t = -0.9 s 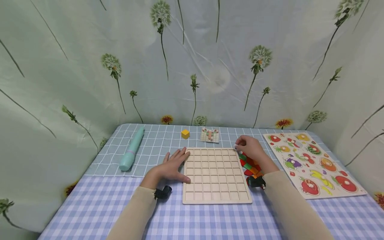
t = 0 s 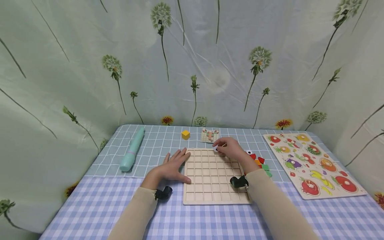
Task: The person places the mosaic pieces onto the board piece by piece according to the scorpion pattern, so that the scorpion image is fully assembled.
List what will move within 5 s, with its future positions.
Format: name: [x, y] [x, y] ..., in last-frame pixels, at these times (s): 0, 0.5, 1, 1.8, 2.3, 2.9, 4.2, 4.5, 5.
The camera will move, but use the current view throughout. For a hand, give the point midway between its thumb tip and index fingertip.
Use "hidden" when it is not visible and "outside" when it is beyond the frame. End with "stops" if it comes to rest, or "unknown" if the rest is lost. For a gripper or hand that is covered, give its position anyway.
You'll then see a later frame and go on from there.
white eye mosaic tile: [216, 149] [206, 151] stops
white eye mosaic tile: [249, 153] [249, 153] [249, 153] [249, 153] hidden hidden [247, 152] [246, 149] [235, 150]
right hand: [214, 148] [204, 148] [202, 150] [205, 153] [227, 147] [247, 151] [246, 152] [246, 148] [234, 148]

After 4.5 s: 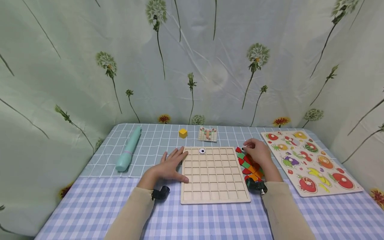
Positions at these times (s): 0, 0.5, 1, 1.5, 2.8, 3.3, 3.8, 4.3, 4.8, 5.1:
white eye mosaic tile: [244, 147] [233, 148] [222, 149] [217, 150] stops
right hand: [244, 147] [231, 146] [220, 147] [216, 148] [217, 147] [234, 146] [238, 147] stops

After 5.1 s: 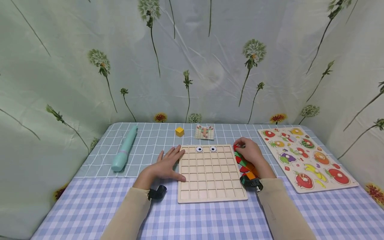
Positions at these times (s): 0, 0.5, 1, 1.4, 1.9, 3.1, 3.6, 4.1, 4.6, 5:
red quarter-circle mosaic tile: [236, 146] [234, 144] [226, 145] [221, 147] stops
right hand: [235, 147] [233, 144] [225, 144] [219, 146] [217, 147] [224, 147] [241, 148] [246, 152] stops

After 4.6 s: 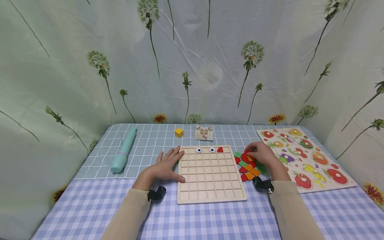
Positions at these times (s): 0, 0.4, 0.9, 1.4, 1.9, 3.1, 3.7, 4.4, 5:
red quarter-circle mosaic tile: [247, 152] [248, 151] [247, 151] [243, 149] [238, 148] [229, 154] stops
right hand: [246, 154] [246, 153] [246, 150] [241, 148] [237, 148] [227, 154] [226, 155] [228, 153] [239, 150]

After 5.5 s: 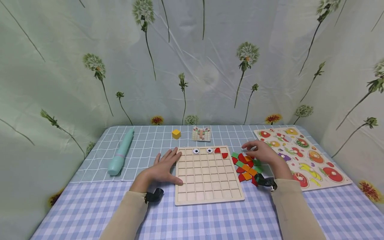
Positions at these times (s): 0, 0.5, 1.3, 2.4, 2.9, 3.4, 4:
orange square mosaic tile: [248, 159] [248, 158] [248, 158] [249, 158] [248, 156] [244, 151] [233, 152]
right hand: [243, 151] [240, 156] [242, 157] [244, 160] [243, 158] [240, 152] [230, 153]

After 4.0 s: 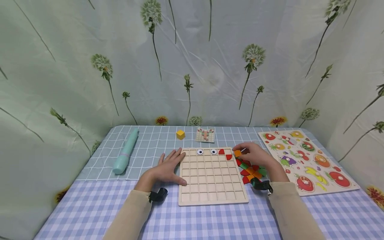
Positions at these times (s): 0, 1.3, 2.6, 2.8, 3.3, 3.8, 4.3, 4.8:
orange square mosaic tile: [238, 153] [216, 155] [208, 157] stops
right hand: [234, 155] [213, 156] [207, 159] [207, 159] [214, 154] [234, 146] [244, 149] [249, 155]

